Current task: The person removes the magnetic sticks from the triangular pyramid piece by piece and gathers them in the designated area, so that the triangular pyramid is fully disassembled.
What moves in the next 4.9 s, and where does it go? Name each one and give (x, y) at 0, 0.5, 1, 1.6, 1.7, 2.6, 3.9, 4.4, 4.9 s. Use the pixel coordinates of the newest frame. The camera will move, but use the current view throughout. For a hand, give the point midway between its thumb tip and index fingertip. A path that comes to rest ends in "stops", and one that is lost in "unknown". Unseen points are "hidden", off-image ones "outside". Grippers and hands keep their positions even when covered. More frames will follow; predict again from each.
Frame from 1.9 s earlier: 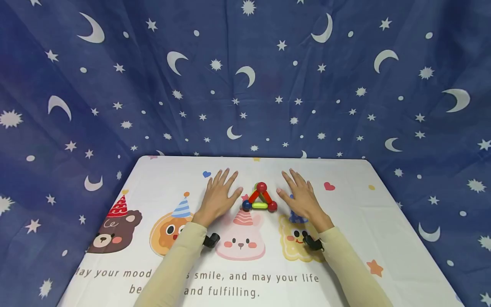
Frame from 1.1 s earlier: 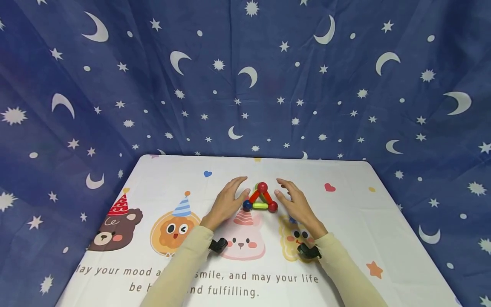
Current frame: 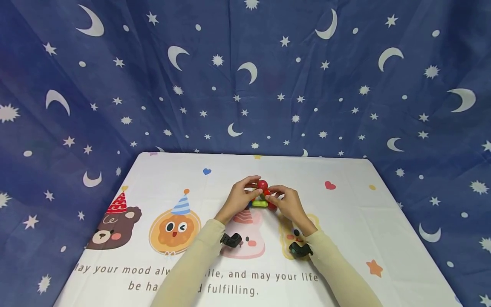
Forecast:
red magnetic ball: (262, 184) (262, 185) (260, 184) (253, 180) (251, 180) (234, 184) (236, 194) stops
red magnetic stick: (255, 194) hidden hidden (249, 192) (248, 192) (241, 197) (247, 200) stops
left hand: (261, 184) (262, 185) (260, 183) (254, 180) (252, 179) (236, 184) (236, 195) stops
right hand: (266, 193) (264, 193) (265, 193) (270, 196) (272, 195) (284, 197) (294, 198) (286, 191) (267, 193)

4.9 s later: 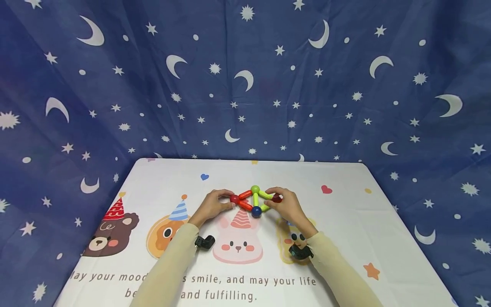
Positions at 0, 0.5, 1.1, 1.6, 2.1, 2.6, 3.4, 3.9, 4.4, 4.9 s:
red magnetic ball: (234, 199) (233, 198) (234, 199) (234, 199) (234, 195) (235, 188) stops
left hand: (234, 200) (234, 199) (235, 200) (234, 200) (234, 196) (234, 188) stops
right hand: (264, 197) (251, 200) (242, 203) (241, 205) (240, 206) (241, 208) (246, 197) (247, 186) stops

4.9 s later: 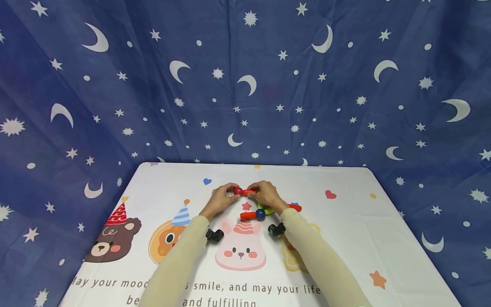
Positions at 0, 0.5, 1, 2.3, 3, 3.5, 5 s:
red magnetic ball: (237, 190) (236, 192) (224, 187) (203, 182) stops
left hand: (239, 191) (238, 193) (225, 187) (204, 181) (202, 180) (219, 189) (249, 215)
right hand: (247, 193) (247, 193) (247, 193) (247, 193) (248, 193) (253, 190) (258, 214)

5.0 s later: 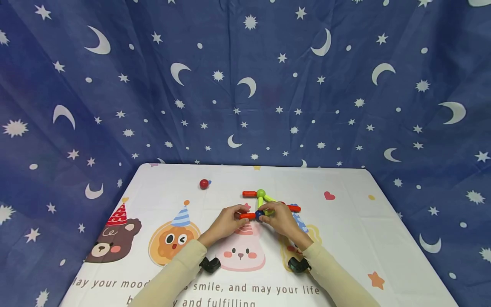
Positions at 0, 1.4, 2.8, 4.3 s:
red magnetic stick: (247, 216) (245, 216) (216, 203) (204, 196)
left hand: (249, 216) (248, 216) (218, 204) (204, 193)

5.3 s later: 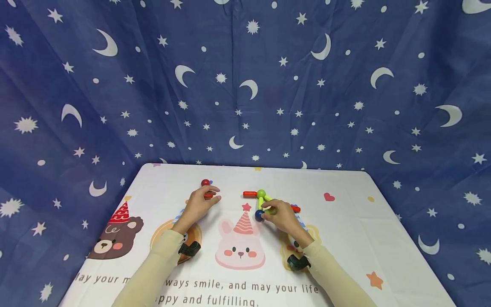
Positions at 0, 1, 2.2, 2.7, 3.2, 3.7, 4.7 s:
left hand: (219, 194) (239, 194) (249, 192) stops
right hand: (261, 211) (266, 195) (262, 193) stops

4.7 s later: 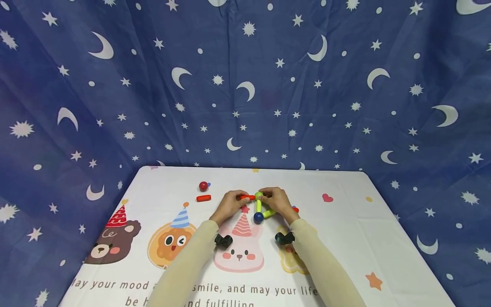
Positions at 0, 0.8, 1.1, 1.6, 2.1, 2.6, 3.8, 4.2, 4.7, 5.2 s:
red magnetic stick: (247, 197) (237, 198) (232, 198) (224, 200) (217, 202) (208, 203) (203, 202) stops
left hand: (249, 197) (238, 198) (234, 199) (226, 200) (219, 202) (209, 204) (202, 201) (202, 201) (205, 202) (215, 207)

